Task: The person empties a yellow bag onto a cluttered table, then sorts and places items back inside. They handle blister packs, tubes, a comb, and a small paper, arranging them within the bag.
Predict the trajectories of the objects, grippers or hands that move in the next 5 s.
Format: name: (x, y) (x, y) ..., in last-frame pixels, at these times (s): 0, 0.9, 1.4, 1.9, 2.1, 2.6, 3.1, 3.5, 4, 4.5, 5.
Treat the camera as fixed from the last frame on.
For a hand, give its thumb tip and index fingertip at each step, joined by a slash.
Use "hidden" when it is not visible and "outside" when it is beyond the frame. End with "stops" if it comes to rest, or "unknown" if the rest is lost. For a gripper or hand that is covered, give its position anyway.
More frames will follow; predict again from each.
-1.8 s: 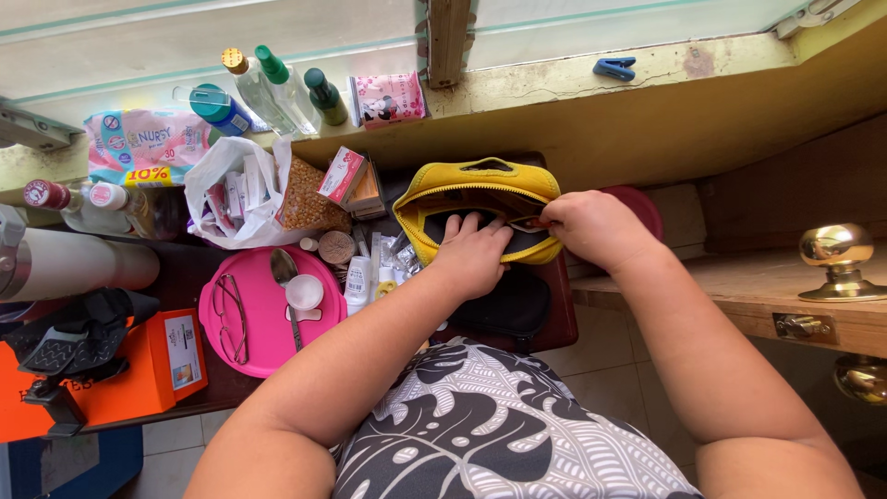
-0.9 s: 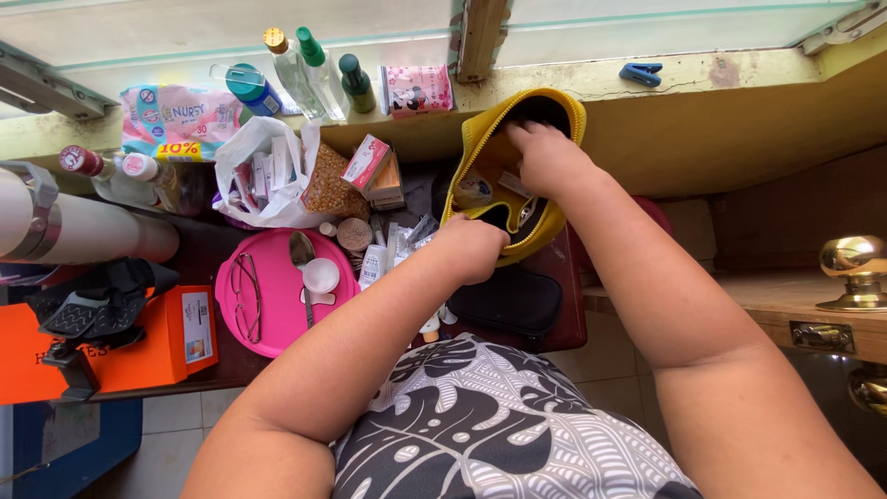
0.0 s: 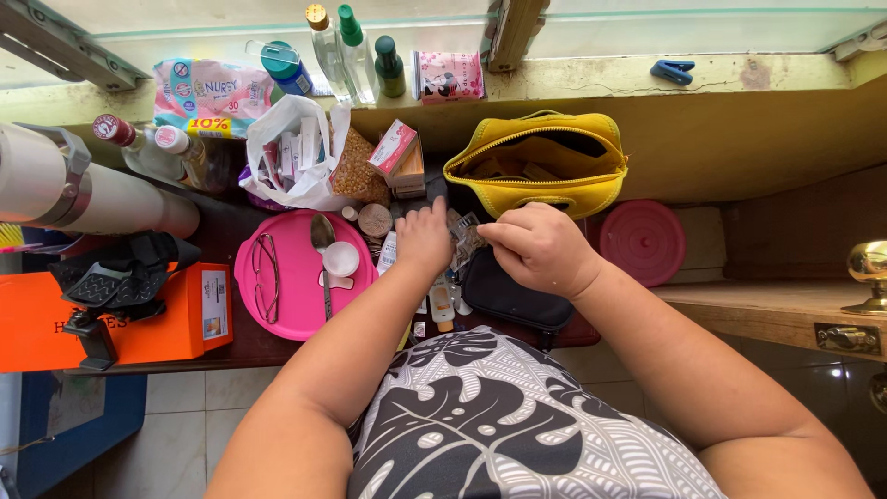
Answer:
yellow zippered bag: (538, 166) (538, 166) (538, 166) (538, 166) (538, 166) (538, 166) (538, 166) (560, 171) (545, 178) (524, 183) (535, 192)
white tube with orange cap: (441, 302) (441, 313) (452, 305) (548, 146) (544, 156) (546, 162) (550, 169) (537, 221) (562, 189) hidden hidden
small pale sachet: hidden hidden hidden hidden hidden hidden (451, 236) (517, 153) hidden hidden hidden
silver blister pack: (464, 236) (435, 214) stops
left hand: (449, 242)/(438, 208) (402, 237)/(406, 222) (415, 303)/(434, 270) (435, 306)/(431, 299) (437, 302)/(433, 294) (444, 298)/(448, 295) (454, 218)/(453, 211) (503, 159)/(505, 150) (528, 168)/(531, 167) (507, 172)/(506, 159) (510, 194)/(522, 189)
right hand: (495, 245)/(482, 233) (448, 317)/(428, 280) (442, 295)/(429, 278) (571, 143)/(571, 122) (560, 153)/(557, 137) (559, 156)/(556, 141) (566, 167)/(564, 155) (550, 252)/(538, 236) (576, 210)/(572, 190) (535, 174)/(523, 166) (532, 169)/(531, 157)

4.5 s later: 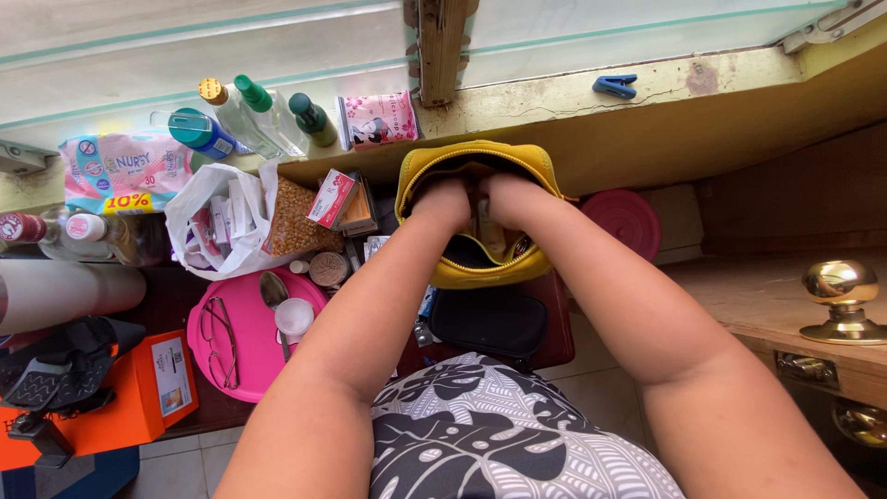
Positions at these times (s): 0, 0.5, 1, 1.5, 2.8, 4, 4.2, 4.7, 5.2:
yellow zippered bag: (480, 215) (492, 223) (489, 228) (485, 223) (473, 234) (483, 238) (476, 231) (483, 223) (509, 219)
white plastic bottle: hidden hidden hidden hidden (355, 312) (503, 187) (482, 219) (483, 242) hidden
left hand: (463, 203)/(462, 187) (467, 227)/(480, 219) (466, 237)/(477, 215) (472, 235)/(479, 223) (363, 302)/(341, 279) (470, 279)/(467, 253) (472, 300)/(493, 274) (472, 303)/(491, 288) (483, 313)/(505, 293)
right hand: (489, 205)/(478, 196) (489, 197)/(487, 183) (490, 232)/(491, 212) (505, 220)/(498, 211) (414, 344)/(396, 338) (499, 189)/(513, 131) (487, 234)/(471, 194) (489, 267)/(475, 249) (499, 183)/(499, 174)

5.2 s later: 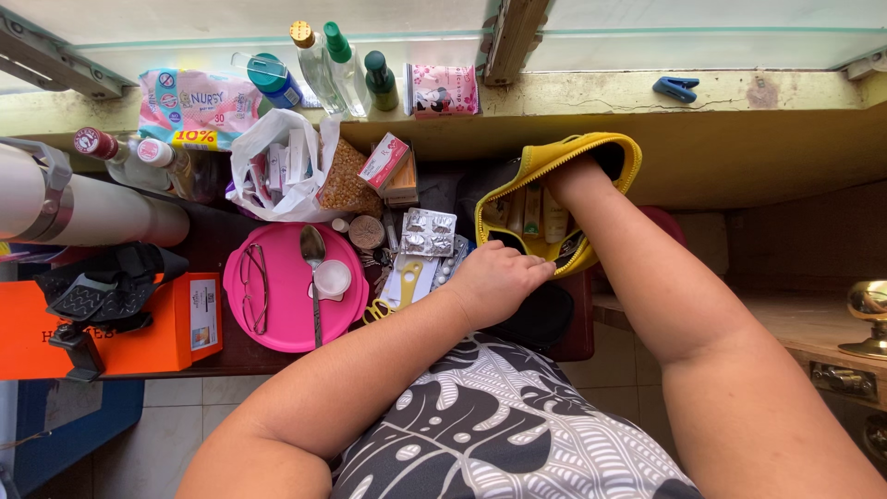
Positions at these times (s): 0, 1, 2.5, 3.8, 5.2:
yellow zippered bag: (554, 202) (541, 207) (512, 219) (538, 184) (544, 209)
yellow comb: (409, 280) (409, 280) (492, 237) hidden (516, 189)
yellow-handled scissors: (378, 309) (378, 309) (378, 296) (365, 278) (575, 224)
left hand: (524, 284)/(547, 267) (433, 208)/(435, 195) (408, 325)/(363, 284) (375, 305)/(343, 265) (518, 293)/(542, 274)
right hand: (544, 170)/(545, 162) (537, 188)/(529, 180) (574, 236)/(549, 226) (547, 200)/(540, 189) (582, 233)/(578, 216)

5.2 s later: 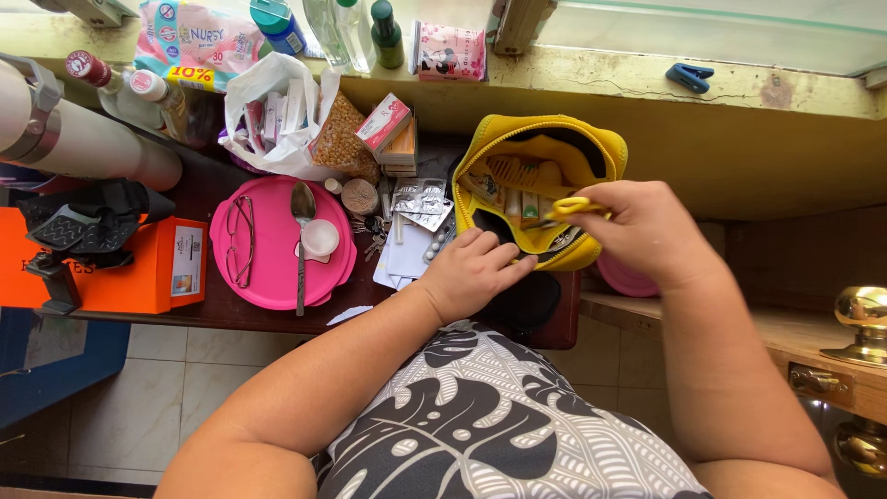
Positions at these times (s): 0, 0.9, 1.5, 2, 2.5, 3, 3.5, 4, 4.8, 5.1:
yellow zippered bag: (538, 189) (510, 201) stops
yellow-handled scissors: (568, 209) (499, 207) stops
folded white printed papers: (405, 255) (408, 256) (406, 269) (387, 261) (386, 260) (405, 220) (412, 235) (403, 248) (405, 261) (432, 291)
white handwritten note: hidden hidden hidden hidden (451, 258) (453, 291) (499, 277) (493, 284) (461, 270) (439, 244)
left hand: (504, 276)/(531, 259) (401, 265)/(376, 252) (396, 274)/(397, 274) (362, 277)/(377, 261) (377, 256)/(389, 245) (395, 267)/(400, 221) (366, 247)/(373, 210) (386, 260)/(394, 222) (401, 273)/(431, 235) (437, 266)/(442, 251)
right hand: (575, 219)/(571, 202) (492, 224)/(515, 207) (492, 207)/(519, 205) (418, 254)/(428, 227) (466, 220)/(459, 211) (400, 239)/(402, 215) (448, 231)/(441, 214) (441, 238)/(445, 232) (450, 222)/(447, 199) (461, 194)/(464, 182)

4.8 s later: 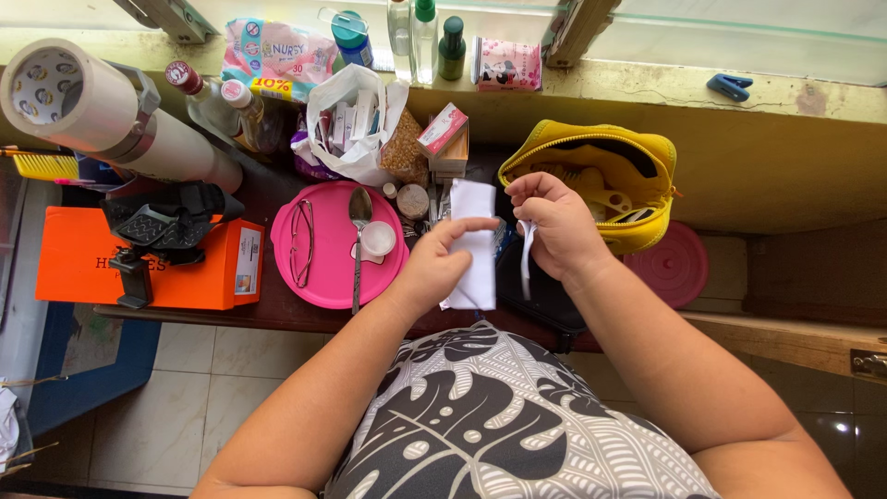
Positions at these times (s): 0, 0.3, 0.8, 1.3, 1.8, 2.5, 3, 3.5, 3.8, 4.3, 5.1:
folded white printed papers: (471, 245) (494, 275) (474, 271) (477, 234) (462, 239) (477, 273) (466, 273) (414, 219) (446, 221) (408, 208) (493, 221)
white handwritten note: (527, 254) (505, 229) (480, 225) (479, 225) (512, 199) (491, 211) (496, 209) (507, 218) (510, 217) (503, 215) (499, 215)
left hand: (469, 256)/(499, 221) (503, 250)/(504, 239) (466, 226)/(483, 217) (485, 226)/(485, 215) (444, 210)/(464, 212) (455, 222)/(467, 219) (447, 220)/(455, 219) (417, 213)/(408, 188) (448, 219)/(416, 168) (410, 206)/(399, 177) (475, 241)/(479, 218)
right hand: (517, 209)/(515, 188) (529, 183)/(533, 172) (512, 226)/(508, 218) (497, 229)/(494, 228) (544, 196)/(544, 196) (547, 200)/(549, 200) (540, 203)/(544, 195) (539, 209)/(550, 208) (534, 211)/(544, 207) (539, 208)/(549, 202) (506, 223)/(508, 193)

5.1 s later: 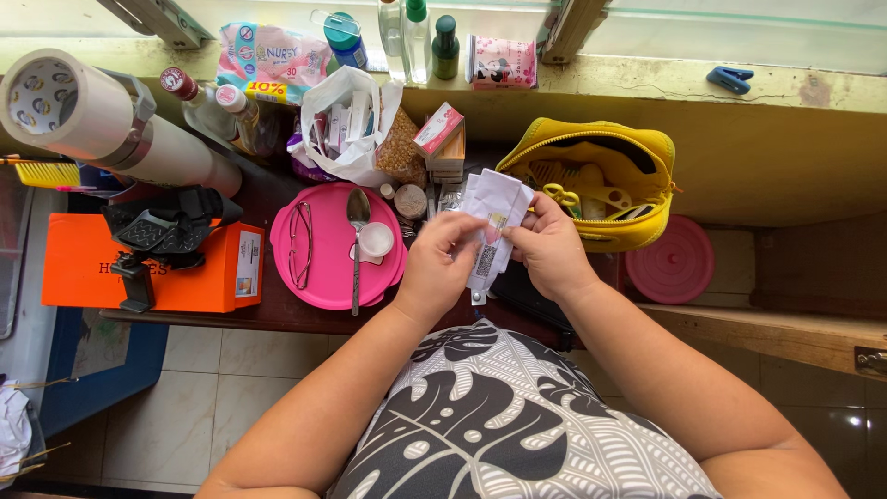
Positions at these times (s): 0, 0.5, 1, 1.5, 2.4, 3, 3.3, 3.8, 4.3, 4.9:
yellow zippered bag: (589, 182) (589, 182) (589, 182) (589, 182) (579, 195) (569, 185) (566, 194) (537, 197) (568, 218) (555, 210)
folded white printed papers: (491, 226) (498, 228) (565, 223) (591, 195) (601, 166) hidden hidden hidden hidden hidden
white handwritten note: (496, 219) (504, 222) (568, 216) (593, 181) hidden hidden hidden hidden hidden hidden
left hand: (473, 247)/(475, 223) (477, 239)/(475, 224) (515, 229)/(513, 227) (545, 189)/(546, 185) (569, 225)/(581, 211) (579, 217)/(599, 207) (574, 215)/(588, 206) (563, 184)/(566, 167) (569, 202)/(576, 190) (547, 220)/(559, 225)
right hand: (504, 227)/(505, 197) (510, 233)/(505, 213) (600, 222)/(596, 200) (622, 200)/(618, 164) (628, 180)/(624, 166) (622, 163)/(612, 154) (617, 173)/(609, 172) (570, 189)/(549, 168) (569, 195)/(562, 176) (545, 172)/(541, 160)

